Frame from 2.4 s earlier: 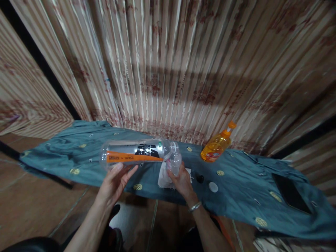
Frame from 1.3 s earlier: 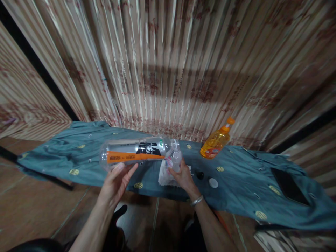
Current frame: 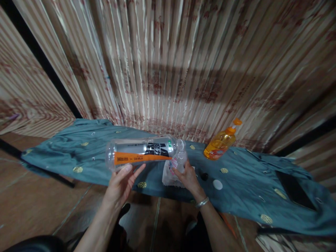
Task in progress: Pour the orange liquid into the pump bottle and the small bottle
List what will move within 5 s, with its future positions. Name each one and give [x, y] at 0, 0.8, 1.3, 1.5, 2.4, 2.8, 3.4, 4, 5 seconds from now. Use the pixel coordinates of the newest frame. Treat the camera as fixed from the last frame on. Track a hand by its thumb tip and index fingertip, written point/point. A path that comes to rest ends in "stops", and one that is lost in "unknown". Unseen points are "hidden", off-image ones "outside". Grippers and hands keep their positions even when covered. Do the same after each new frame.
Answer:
left hand: [133, 164]/[129, 161] [133, 164]/[129, 159] [134, 163]/[129, 161] [134, 164]/[129, 157] [135, 163]/[130, 153] [135, 163]/[129, 156] [134, 164]/[130, 156] [135, 164]/[130, 162] [135, 164]/[130, 157]

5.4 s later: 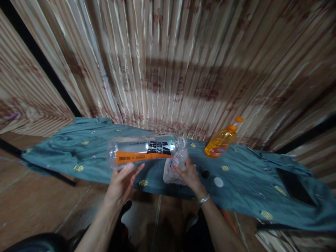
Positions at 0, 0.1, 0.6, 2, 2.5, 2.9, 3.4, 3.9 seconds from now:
left hand: [135, 162]/[130, 155] [135, 162]/[130, 156] [135, 162]/[132, 156] [135, 164]/[130, 163] stops

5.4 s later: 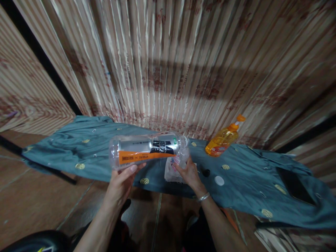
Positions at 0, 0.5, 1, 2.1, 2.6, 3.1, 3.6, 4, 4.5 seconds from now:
left hand: [138, 163]/[133, 152] [136, 163]/[133, 156] [136, 163]/[133, 158] [137, 163]/[133, 157] [137, 162]/[133, 162] [137, 163]/[133, 158] [138, 162]/[132, 155] stops

